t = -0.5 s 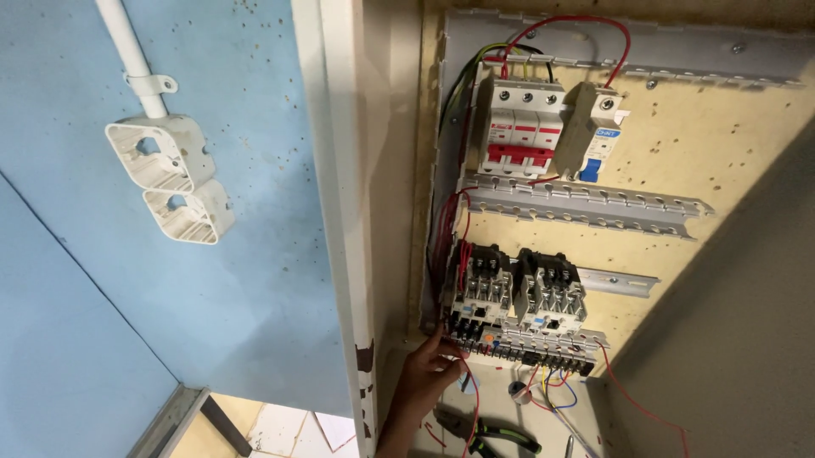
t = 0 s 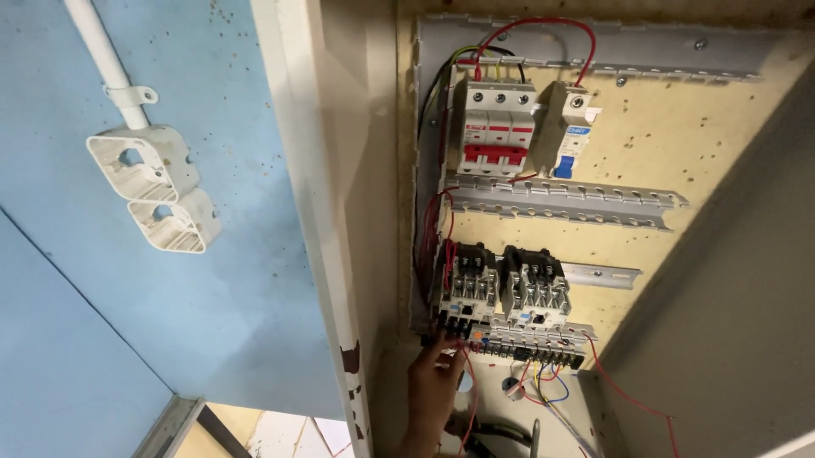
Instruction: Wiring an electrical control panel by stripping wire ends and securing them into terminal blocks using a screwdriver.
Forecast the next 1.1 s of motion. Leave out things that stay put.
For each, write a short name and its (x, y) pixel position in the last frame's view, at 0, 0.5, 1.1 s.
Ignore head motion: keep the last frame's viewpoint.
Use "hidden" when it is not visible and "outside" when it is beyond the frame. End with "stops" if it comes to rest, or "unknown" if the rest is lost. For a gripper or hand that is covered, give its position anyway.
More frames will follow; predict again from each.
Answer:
red and white handled screwdriver: (535, 440) (577, 445) (608, 449)
thin red wire: (475, 394) (471, 396) (525, 399)

